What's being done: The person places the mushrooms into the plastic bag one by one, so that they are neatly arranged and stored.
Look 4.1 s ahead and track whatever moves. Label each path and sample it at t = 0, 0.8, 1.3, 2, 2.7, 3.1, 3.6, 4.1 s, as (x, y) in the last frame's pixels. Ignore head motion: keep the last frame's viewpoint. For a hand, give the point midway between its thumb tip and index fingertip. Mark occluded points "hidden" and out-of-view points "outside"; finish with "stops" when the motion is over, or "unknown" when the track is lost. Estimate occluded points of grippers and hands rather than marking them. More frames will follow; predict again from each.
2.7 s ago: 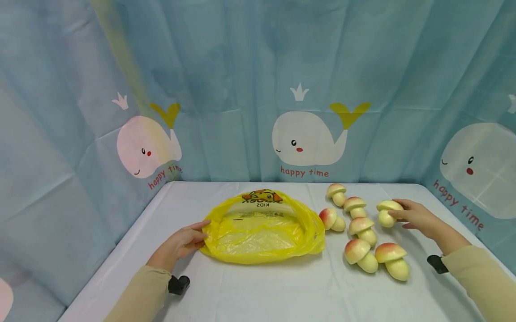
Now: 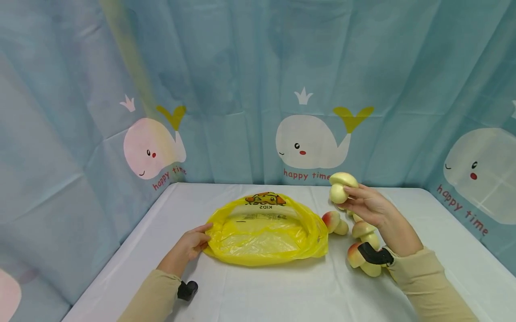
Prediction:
pale yellow toy mushroom: (342, 186) (316, 188) (303, 192) (284, 198) (267, 205) (258, 210) (254, 213) (252, 210)
right hand: (339, 187) (312, 188) (299, 191) (280, 199) (264, 206) (254, 211) (248, 216) (247, 213)

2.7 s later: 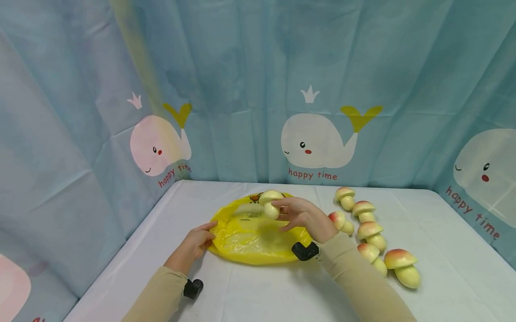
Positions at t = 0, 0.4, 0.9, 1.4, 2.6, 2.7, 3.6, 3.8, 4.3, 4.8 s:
pale yellow toy mushroom: (272, 204) (262, 209) (258, 211) stops
right hand: (268, 205) (258, 210) (252, 214) (251, 211) (254, 216) (254, 216) (269, 203) (274, 200) (291, 199) (312, 200)

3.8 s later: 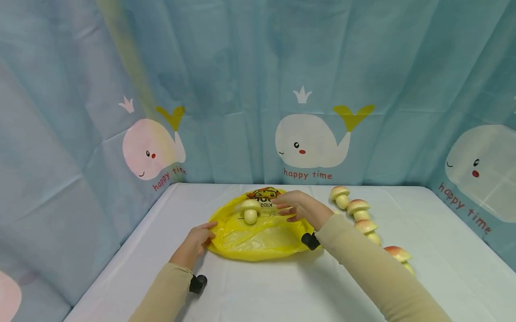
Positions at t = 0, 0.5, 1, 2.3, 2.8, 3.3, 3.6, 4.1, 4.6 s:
right hand: (269, 201) (286, 200) (306, 200) (372, 211) (382, 230) (388, 247) (390, 254) (393, 257) (396, 254)

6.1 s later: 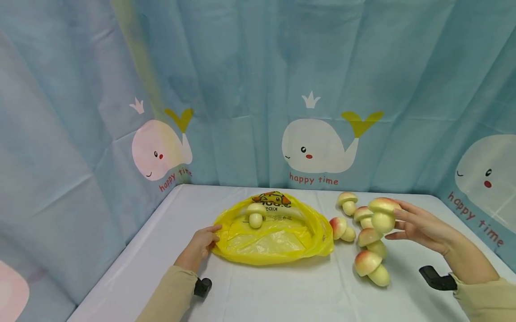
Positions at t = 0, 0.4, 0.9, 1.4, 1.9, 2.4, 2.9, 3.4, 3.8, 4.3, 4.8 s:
red-tipped toy mushroom: (384, 215) (365, 206) (353, 203) (338, 201) (317, 201) (293, 204) (280, 209) (278, 213) stops
right hand: (388, 210) (368, 201) (354, 196) (334, 197) (311, 197) (289, 208) (276, 212) (274, 216) stops

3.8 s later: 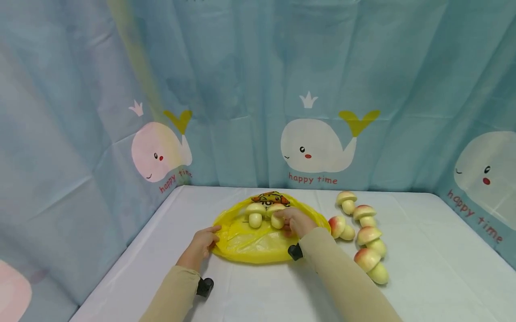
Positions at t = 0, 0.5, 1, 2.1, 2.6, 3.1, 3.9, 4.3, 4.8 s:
red-tipped toy mushroom: (372, 265) (372, 265) (372, 265) (372, 265) (372, 265) (370, 265) (361, 258) (331, 229) (303, 218)
right hand: (272, 217) (273, 217) (274, 218) (318, 208) (358, 229) (365, 254) (356, 251) (328, 226) (299, 216)

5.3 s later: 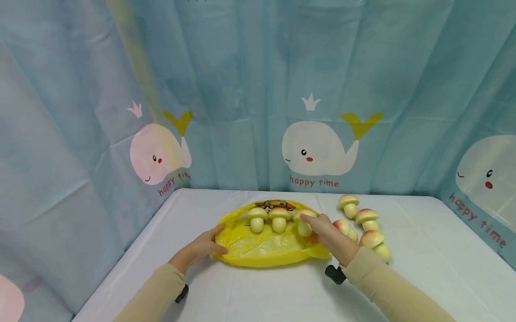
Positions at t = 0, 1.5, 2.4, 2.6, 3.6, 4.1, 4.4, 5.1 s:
red-tipped toy mushroom: (305, 222) (295, 220) (295, 220) (291, 219) hidden hidden (295, 220) (295, 220)
right hand: (305, 218) (301, 221) (294, 219) (282, 219) (268, 218) (271, 218) (283, 213) (338, 218)

